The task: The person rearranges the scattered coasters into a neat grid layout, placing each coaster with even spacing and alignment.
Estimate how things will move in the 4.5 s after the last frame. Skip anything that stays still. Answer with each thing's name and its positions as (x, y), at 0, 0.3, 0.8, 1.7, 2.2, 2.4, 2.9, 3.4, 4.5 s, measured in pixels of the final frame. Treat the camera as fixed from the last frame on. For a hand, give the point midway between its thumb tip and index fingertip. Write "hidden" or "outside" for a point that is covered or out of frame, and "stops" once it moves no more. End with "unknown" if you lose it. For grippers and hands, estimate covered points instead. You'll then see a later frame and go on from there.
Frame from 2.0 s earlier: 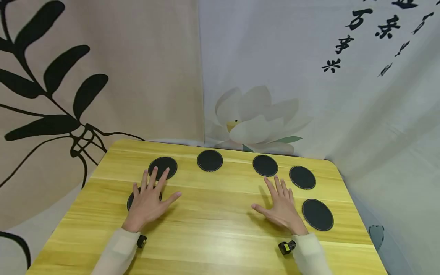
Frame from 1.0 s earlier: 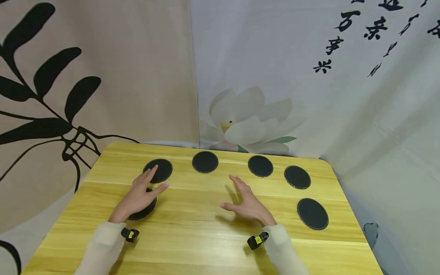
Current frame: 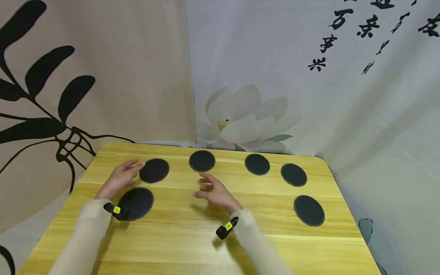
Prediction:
round black coaster: (154, 170) (154, 170) (154, 170) (156, 172) (155, 172) (156, 172) (161, 171) (169, 171) (194, 185)
left hand: (137, 160) (135, 159) (135, 162) (137, 167) (140, 168) (141, 168) (145, 167) (152, 169) (177, 182)
right hand: (192, 182) (183, 178) (170, 171) (165, 171) (163, 173) (164, 173) (171, 170) (179, 170) (203, 182)

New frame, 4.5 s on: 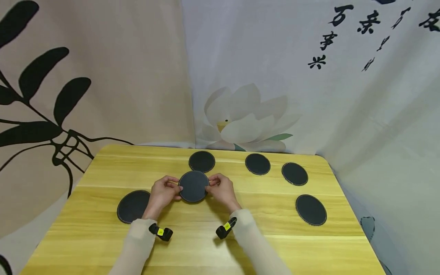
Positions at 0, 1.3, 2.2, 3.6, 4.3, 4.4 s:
round black coaster: (194, 186) (201, 195) stops
left hand: (177, 183) (185, 193) (182, 187) (187, 156) stops
right hand: (203, 184) (210, 193) (210, 187) (211, 159) stops

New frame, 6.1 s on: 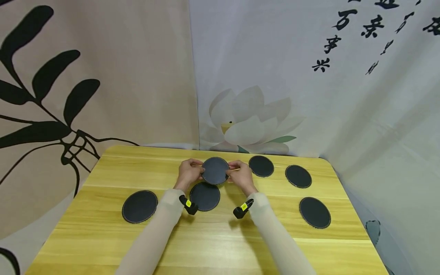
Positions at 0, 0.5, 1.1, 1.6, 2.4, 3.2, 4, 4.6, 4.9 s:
round black coaster: (215, 170) (222, 177) (230, 186) (235, 192) (235, 196) stops
left hand: (200, 166) (206, 172) (214, 180) (220, 186) (220, 190) (222, 190) (200, 180) (172, 178) (156, 178)
right hand: (223, 168) (229, 174) (237, 183) (243, 190) (243, 193) (240, 192) (225, 184) (202, 188) (190, 192)

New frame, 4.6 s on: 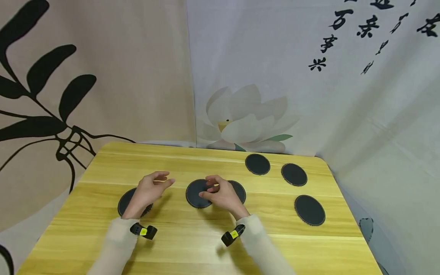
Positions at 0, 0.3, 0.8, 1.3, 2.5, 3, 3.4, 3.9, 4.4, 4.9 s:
round black coaster: (135, 203) (135, 203) (135, 203) (135, 203) (138, 204) (145, 200) (152, 199) (165, 197) (179, 196) (192, 195)
left hand: (168, 176) (152, 175) (127, 180) (119, 189) (122, 195) (126, 195) (134, 195) (147, 192) (162, 190) (175, 188)
right hand: (198, 185) (187, 189) (171, 194) (154, 202) (148, 200) (156, 196) (164, 196) (176, 194) (191, 193) (202, 193)

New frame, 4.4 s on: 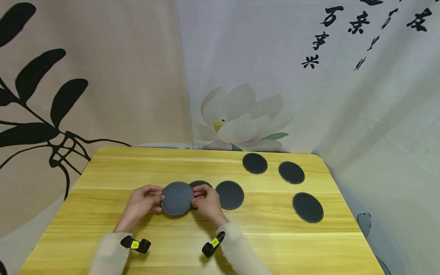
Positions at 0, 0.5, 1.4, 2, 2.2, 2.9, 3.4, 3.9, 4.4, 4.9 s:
round black coaster: (177, 199) (189, 197) (211, 197) (230, 194) (235, 194) (251, 191) (258, 191) (259, 194) stops
left hand: (159, 193) (172, 191) (195, 192) (213, 189) (219, 189) (234, 186) (241, 185) (241, 190) stops
right hand: (188, 195) (200, 194) (221, 195) (239, 191) (244, 191) (259, 188) (266, 188) stops

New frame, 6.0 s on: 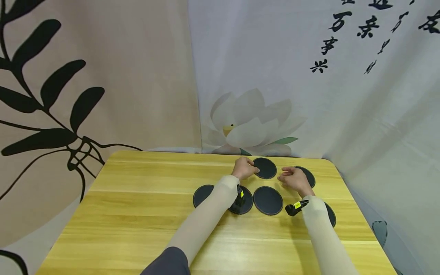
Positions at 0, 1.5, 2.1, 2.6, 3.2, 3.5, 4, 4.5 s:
round black coaster: (265, 168) (265, 169) (264, 169) (262, 171) (260, 175) (257, 179) (251, 185) (245, 191)
left hand: (252, 167) (250, 165) (248, 165) (246, 167) (243, 171) (240, 175) (235, 181) (228, 189)
right hand: (276, 173) (271, 168) (271, 168) (269, 169) (267, 174) (264, 177) (259, 183) (253, 188)

